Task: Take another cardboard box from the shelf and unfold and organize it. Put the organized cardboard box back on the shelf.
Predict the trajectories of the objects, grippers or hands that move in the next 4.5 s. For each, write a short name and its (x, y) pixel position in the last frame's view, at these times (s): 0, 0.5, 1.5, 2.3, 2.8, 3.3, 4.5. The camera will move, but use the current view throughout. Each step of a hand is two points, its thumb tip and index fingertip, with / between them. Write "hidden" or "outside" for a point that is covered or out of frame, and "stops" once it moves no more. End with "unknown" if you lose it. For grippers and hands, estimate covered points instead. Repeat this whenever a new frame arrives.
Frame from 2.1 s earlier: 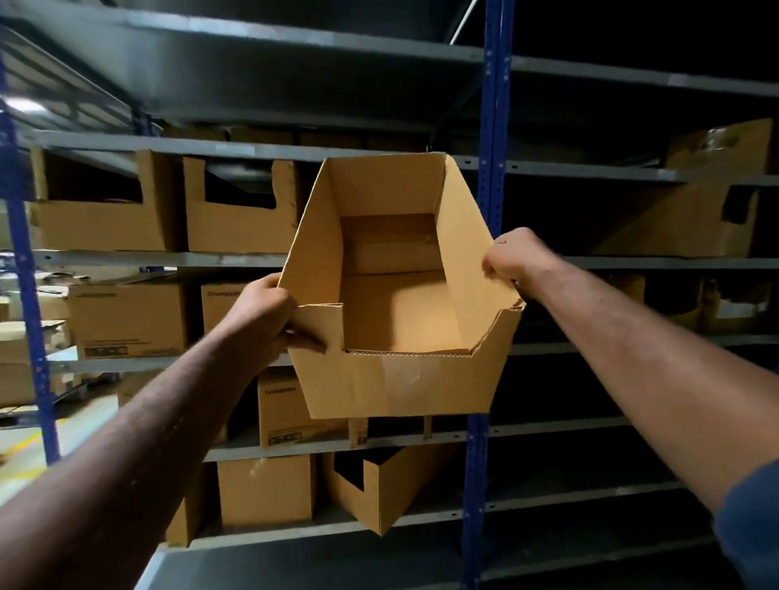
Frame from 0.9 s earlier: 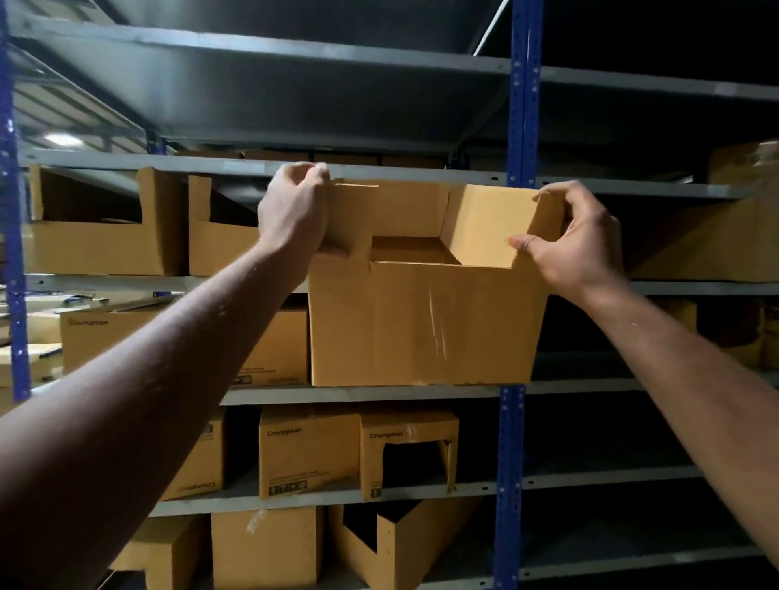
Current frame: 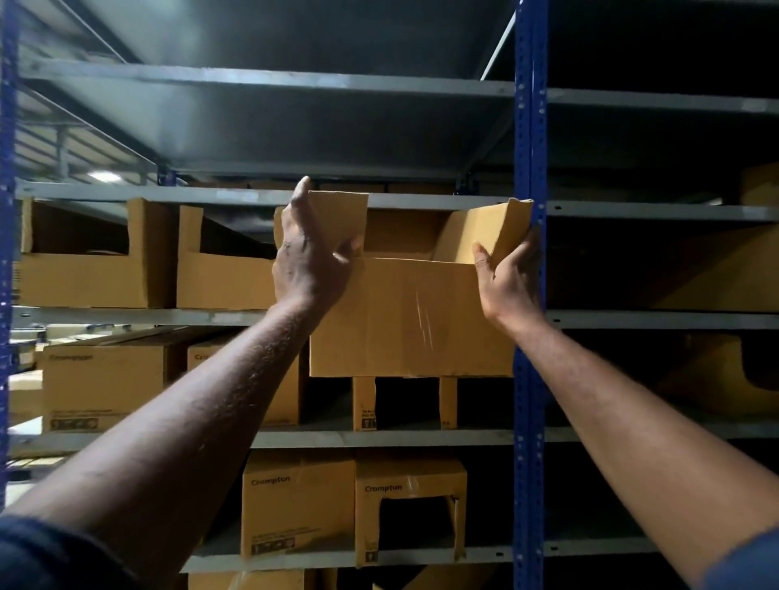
plain notched cardboard box: (411, 292) (388, 279) (385, 261) (392, 263) stops
notched Crompton cardboard box: (404, 399) (404, 399) (404, 399) (404, 399) (410, 385) (408, 390) (407, 381)
left hand: (354, 239)/(300, 182) (345, 238)/(302, 201) (347, 308)/(324, 270) (352, 328)/(339, 302) (387, 396)/(354, 366) (380, 403)/(353, 376) (341, 493)/(251, 378)
right hand: (475, 242)/(532, 229) (432, 269)/(423, 237) (375, 297)/(393, 256) (390, 336)/(403, 307) (430, 386)/(464, 359) (442, 412)/(459, 400) (531, 405)/(536, 413)

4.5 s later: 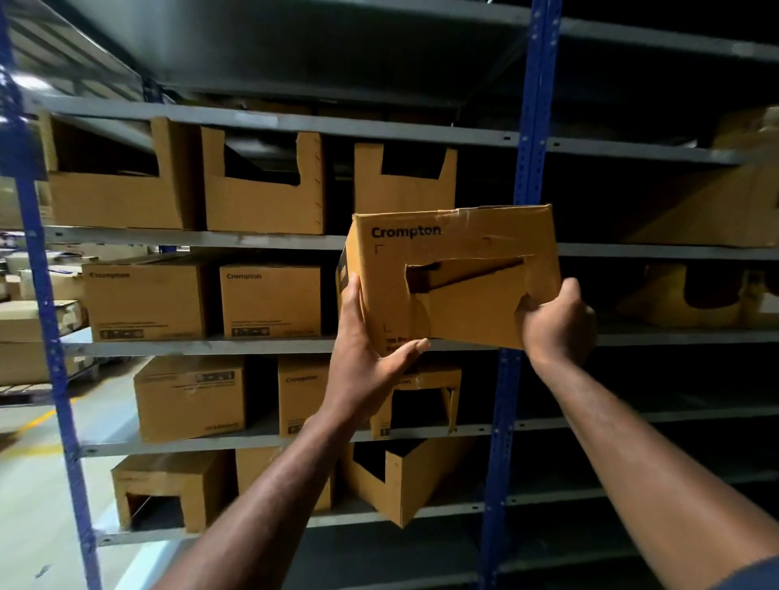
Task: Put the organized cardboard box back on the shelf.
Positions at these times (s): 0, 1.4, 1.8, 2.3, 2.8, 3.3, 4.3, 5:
notched Crompton cardboard box: (450, 280) (487, 410) (514, 447) (492, 444) (415, 418) (400, 376) (449, 374) (442, 355)
left hand: (425, 341)/(351, 270) (431, 308)/(423, 267) (466, 328)/(453, 322) (336, 348)/(349, 342) (238, 396)/(243, 366) (284, 445)/(280, 426) (370, 400)/(346, 389) (378, 379)/(343, 376)
right hand: (546, 290)/(546, 298) (496, 269)/(503, 273) (478, 328)/(472, 318) (616, 302)/(589, 289) (573, 360)/(584, 355) (475, 458)/(476, 436) (557, 348)/(544, 363) (504, 357)/(553, 319)

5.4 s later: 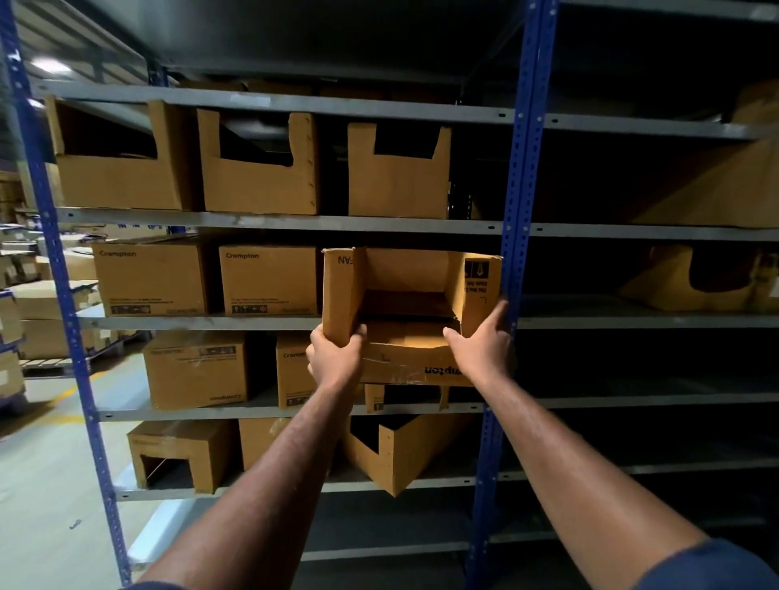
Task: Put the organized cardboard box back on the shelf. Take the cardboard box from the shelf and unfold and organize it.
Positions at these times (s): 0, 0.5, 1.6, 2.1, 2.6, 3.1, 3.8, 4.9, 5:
notched Crompton cardboard box: (410, 316) (397, 310) (399, 289) (400, 287) stops
notched Crompton cardboard box: (270, 279) (270, 279) (270, 279) (270, 279) (270, 279) (271, 278) (258, 288) (60, 227) (32, 262)
left hand: (361, 324)/(324, 324) (361, 330)/(332, 322) (372, 296)/(354, 295) (356, 312)/(357, 307) (278, 294)/(263, 288) (248, 301)/(229, 295) (233, 334)/(212, 306) outside outside
right hand: (453, 326)/(511, 298) (436, 336)/(453, 330) (422, 297)/(444, 282) (420, 310)/(438, 300) (316, 285)/(327, 270) (282, 294)/(309, 289) (270, 306)/(311, 300) (164, 202)/(192, 183) (148, 203)/(174, 185)

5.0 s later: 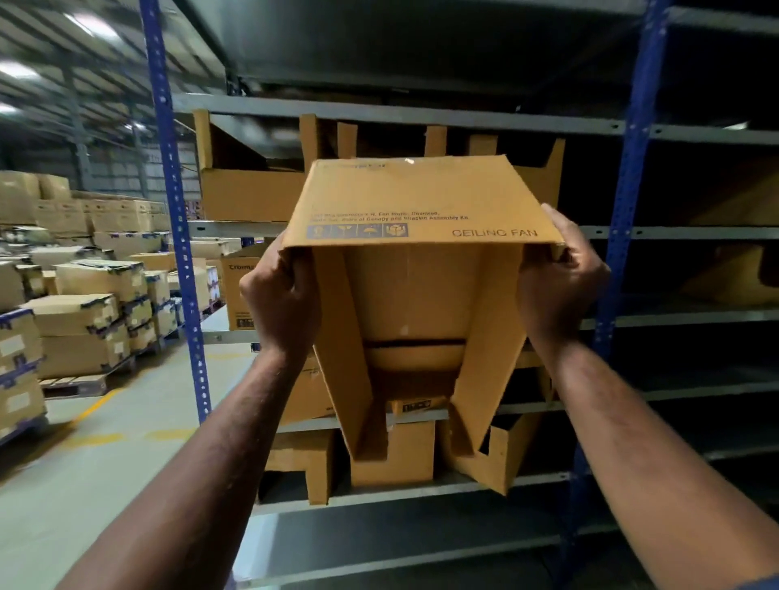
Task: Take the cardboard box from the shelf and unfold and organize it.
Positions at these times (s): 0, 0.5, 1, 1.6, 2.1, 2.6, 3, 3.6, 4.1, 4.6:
notched Crompton cardboard box: (416, 280) (406, 368) (442, 324) (440, 326) (458, 425) (431, 441) (448, 391) (466, 384) (479, 343) (414, 323)
left hand: (289, 242)/(301, 268) (302, 404)/(305, 378) (318, 432)/(329, 424) (343, 375)/(341, 364) (366, 475)/(365, 464) (333, 427)/(339, 429) (354, 391)/(358, 391) (442, 373)/(362, 317) (437, 332)/(367, 277) (384, 323)/(331, 283)
right hand: (544, 221)/(555, 204) (568, 252)/(570, 218) (573, 239)/(596, 224) (530, 423)/(529, 417) (538, 428)/(545, 418) (493, 399)/(493, 379) (515, 412)/(537, 393) (552, 368)/(547, 368) (549, 344)/(551, 340) (471, 325)/(484, 316)

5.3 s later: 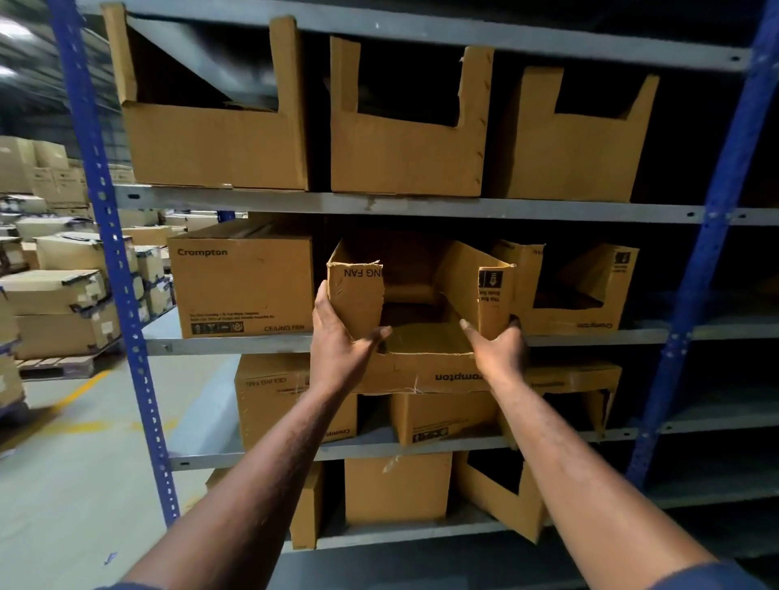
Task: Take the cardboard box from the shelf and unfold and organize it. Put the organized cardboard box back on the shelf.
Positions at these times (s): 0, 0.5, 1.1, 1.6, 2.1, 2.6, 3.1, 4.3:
notched Crompton cardboard box: (420, 319) (415, 300) (413, 294) (414, 291) (428, 287) stops
notched Crompton cardboard box: (243, 285) (243, 285) (243, 285) (243, 285) (243, 285) (246, 283) (253, 297) outside
left hand: (389, 328)/(323, 276) (395, 299)/(346, 265) (393, 290)/(349, 261) (361, 324)/(348, 297) (266, 301)/(270, 286) (220, 330)/(191, 309) (215, 349)/(181, 332) outside
right hand: (465, 319)/(497, 319) (451, 303)/(475, 300) (443, 297)/(466, 300) (440, 305)/(471, 299) (305, 310)/(323, 284) (280, 308)/(304, 298) (292, 319)/(313, 316) (146, 519)/(405, 336)

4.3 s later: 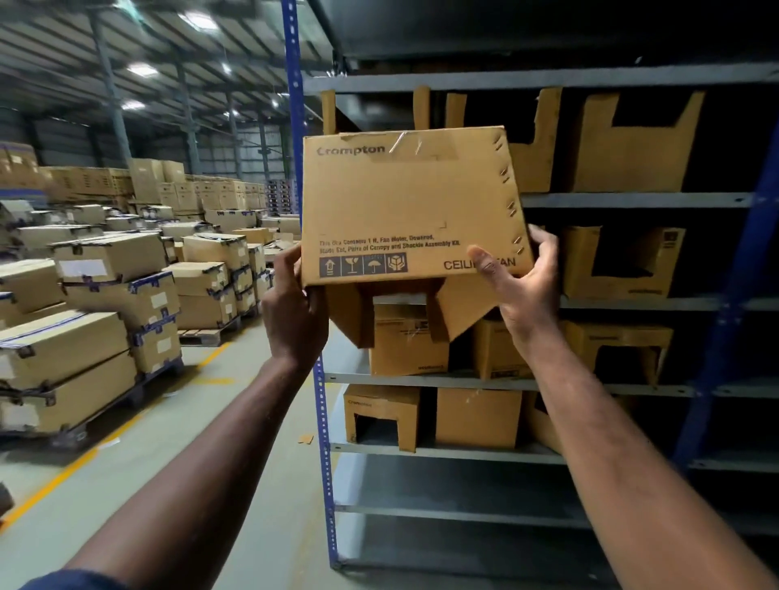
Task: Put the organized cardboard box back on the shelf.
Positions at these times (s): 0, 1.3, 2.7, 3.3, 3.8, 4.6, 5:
notched Crompton cardboard box: (414, 225) (440, 313) (387, 347) (385, 324) (395, 310) (398, 284) (396, 272)
left hand: (309, 269)/(297, 251) (307, 355)/(313, 316) (291, 397)/(301, 354) (297, 337)/(312, 306) (326, 298)/(334, 283) (340, 267)/(335, 250) (374, 288)/(339, 258)
right hand: (472, 256)/(522, 227) (553, 339)/(559, 342) (483, 392)/(478, 380) (473, 332)/(469, 317) (477, 297)/(468, 293) (426, 320)/(454, 322) (431, 285)/(456, 292)

